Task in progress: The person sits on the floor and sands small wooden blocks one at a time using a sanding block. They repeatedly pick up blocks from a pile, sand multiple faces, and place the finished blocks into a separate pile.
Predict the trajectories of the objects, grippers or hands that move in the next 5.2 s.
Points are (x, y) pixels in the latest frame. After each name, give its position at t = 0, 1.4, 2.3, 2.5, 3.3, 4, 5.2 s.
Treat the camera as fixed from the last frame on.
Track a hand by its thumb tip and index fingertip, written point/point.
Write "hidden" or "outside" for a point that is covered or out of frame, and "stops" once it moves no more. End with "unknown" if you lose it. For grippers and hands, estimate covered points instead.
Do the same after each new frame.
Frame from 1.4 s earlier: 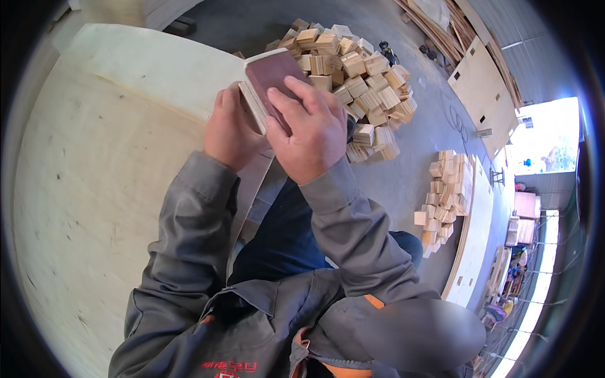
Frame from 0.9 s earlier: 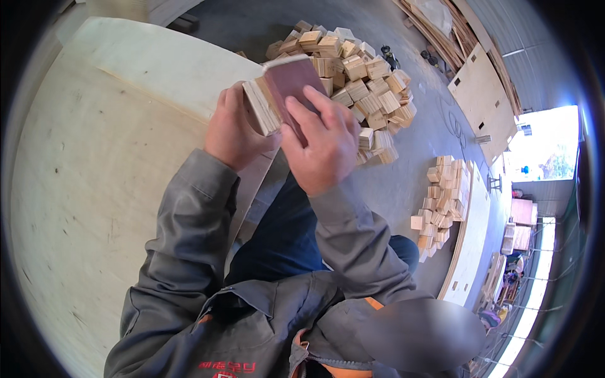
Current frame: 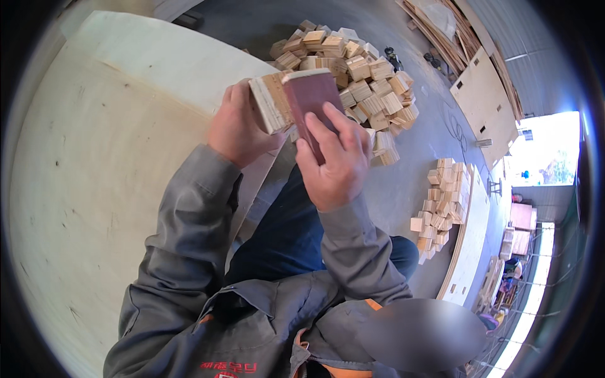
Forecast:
maroon sanding block: (316, 111) (335, 128) (335, 136) (337, 138) (333, 139) (313, 127) (348, 156)
left hand: (280, 130)/(256, 86) (273, 124)/(274, 110) (235, 92)/(233, 89) (231, 90)/(228, 85) (274, 130)/(282, 122) (235, 113)/(238, 112) (219, 91)/(215, 82)
right hand: (299, 142)/(303, 116) (321, 155)/(338, 133) (324, 161)/(342, 139) (324, 161)/(343, 141) (323, 162)/(340, 142) (298, 151)/(315, 134) (336, 176)/(354, 160)

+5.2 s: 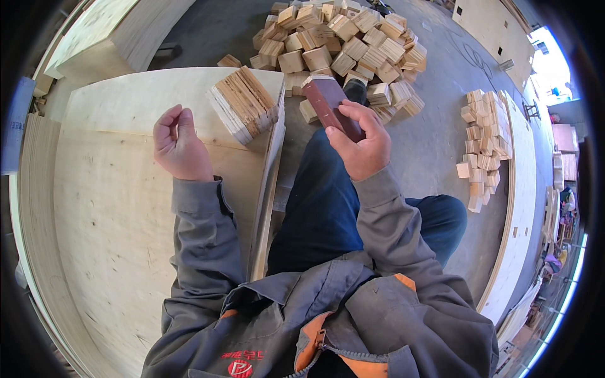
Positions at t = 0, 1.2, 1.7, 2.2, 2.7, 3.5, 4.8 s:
maroon sanding block: (332, 107) (327, 110) (325, 107) (283, 110) (268, 83) (284, 106) (284, 125)
left hand: (184, 111)/(177, 106) (245, 122)/(246, 117) (254, 122)/(225, 87) (259, 126)/(220, 89) (261, 122)/(222, 88) stops
right hand: (329, 132)/(341, 108) (326, 134)/(338, 110) (322, 133)/(335, 107) (287, 148)/(285, 118) (273, 113)/(269, 80) (289, 137)/(284, 104) (290, 161)/(276, 134)

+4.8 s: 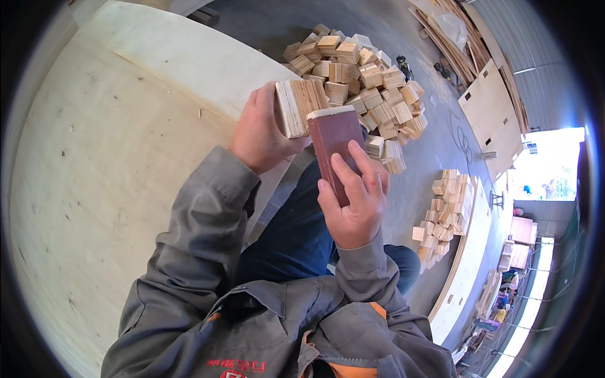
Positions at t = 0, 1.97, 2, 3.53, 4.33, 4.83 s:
maroon sanding block: (338, 151) (323, 146) (321, 142) (364, 140) (330, 137) (317, 77)
layered plywood block: (302, 107) (302, 102) (301, 102) (288, 104) stops
left hand: (307, 136)/(285, 86) (301, 135)/(284, 85) (302, 134)/(284, 85) (294, 135)/(262, 72) (300, 138)/(277, 87) (298, 137)/(281, 88)
right hand: (325, 183)/(333, 156) (313, 178)/(317, 148) (312, 175)/(316, 145) (353, 168)/(374, 145) (319, 175)/(326, 145) (311, 105)/(316, 77)

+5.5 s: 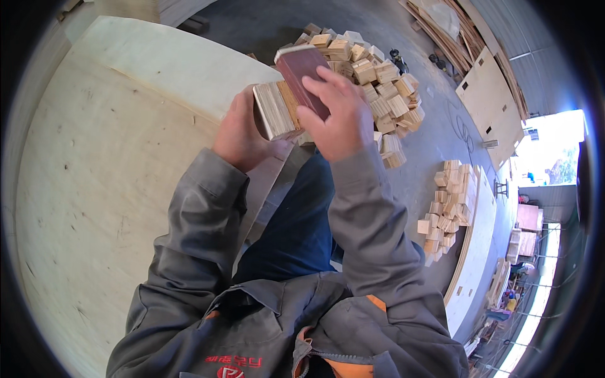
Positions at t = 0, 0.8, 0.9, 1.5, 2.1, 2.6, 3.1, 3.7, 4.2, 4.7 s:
maroon sanding block: (306, 82) (286, 98) (293, 130) (282, 94) (273, 68) (300, 146) (315, 119) (315, 82) (324, 106) (344, 136)
layered plywood block: (278, 109) (264, 116) (273, 101) (261, 118) (261, 112) (278, 106) (278, 115) (281, 111) (279, 110) (290, 106)
left hand: (279, 141)/(264, 88) (294, 138)/(274, 93) (291, 135)/(271, 96) (291, 137)/(273, 86) (286, 145)/(274, 94) (283, 149)/(267, 98) (284, 147)/(268, 97) (289, 144)/(269, 93) (283, 142)/(269, 90) (284, 141)/(273, 81)
right hand: (304, 110)/(306, 82) (283, 132)/(282, 99) (293, 170)/(291, 138) (279, 129)/(278, 98) (274, 96)/(274, 71) (303, 183)/(301, 154) (312, 153)/(315, 121) (311, 107)/(320, 79) (317, 135)/(329, 106) (343, 148)/(352, 133)

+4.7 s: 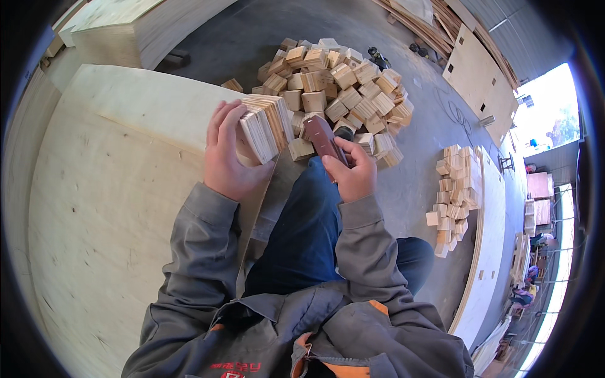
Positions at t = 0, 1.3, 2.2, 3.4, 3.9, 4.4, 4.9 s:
maroon sanding block: (324, 145) (303, 119) (312, 137) (260, 106) (277, 171) (284, 129) (276, 104)
layered plywood block: (265, 127) (259, 133) (258, 135) (253, 139) (256, 132) (259, 139) (262, 137)
left hand: (267, 160)/(243, 107) (271, 161)/(229, 106) (270, 166)/(232, 110) (271, 165)/(247, 118) (277, 167)/(246, 120) (270, 169)/(247, 119) (273, 164)/(248, 119)
right hand: (325, 157)/(333, 140) (300, 143)/(312, 119) (307, 166)/(319, 140) (265, 135)/(261, 106) (288, 208)/(279, 181) (285, 161)/(282, 131) (281, 130)/(281, 100)

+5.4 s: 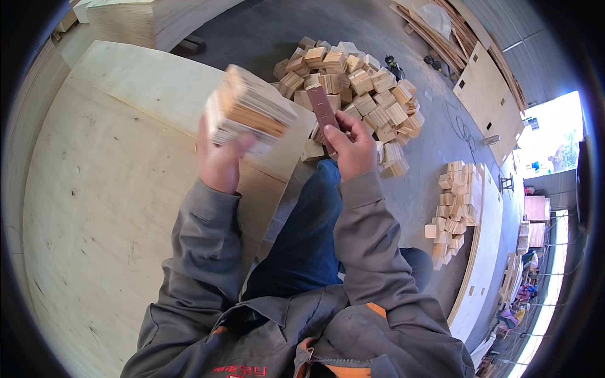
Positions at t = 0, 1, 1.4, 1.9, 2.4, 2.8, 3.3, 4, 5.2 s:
maroon sanding block: (323, 117) (249, 147) (218, 162) (261, 101) (288, 95) (298, 144) (290, 135) stops
layered plywood block: (250, 112) (248, 142) (297, 210) (294, 199) (289, 193) (245, 125) (253, 116) (406, 121) (366, 280)
left hand: (247, 136)/(233, 98) (204, 164)/(243, 127) (249, 252)/(317, 167) (252, 247)/(308, 157) (247, 232)/(301, 152) (208, 156)/(238, 113) (238, 137)/(243, 102) (188, 107)/(196, 90) (248, 88)/(222, 74)
right hand: (325, 127)/(333, 112) (267, 158)/(267, 125) (250, 174)/(237, 162) (269, 129)/(270, 95) (296, 120)/(300, 90) (285, 158)/(283, 125) (267, 170)/(288, 96) (392, 143)/(429, 119) (372, 281)/(365, 280)

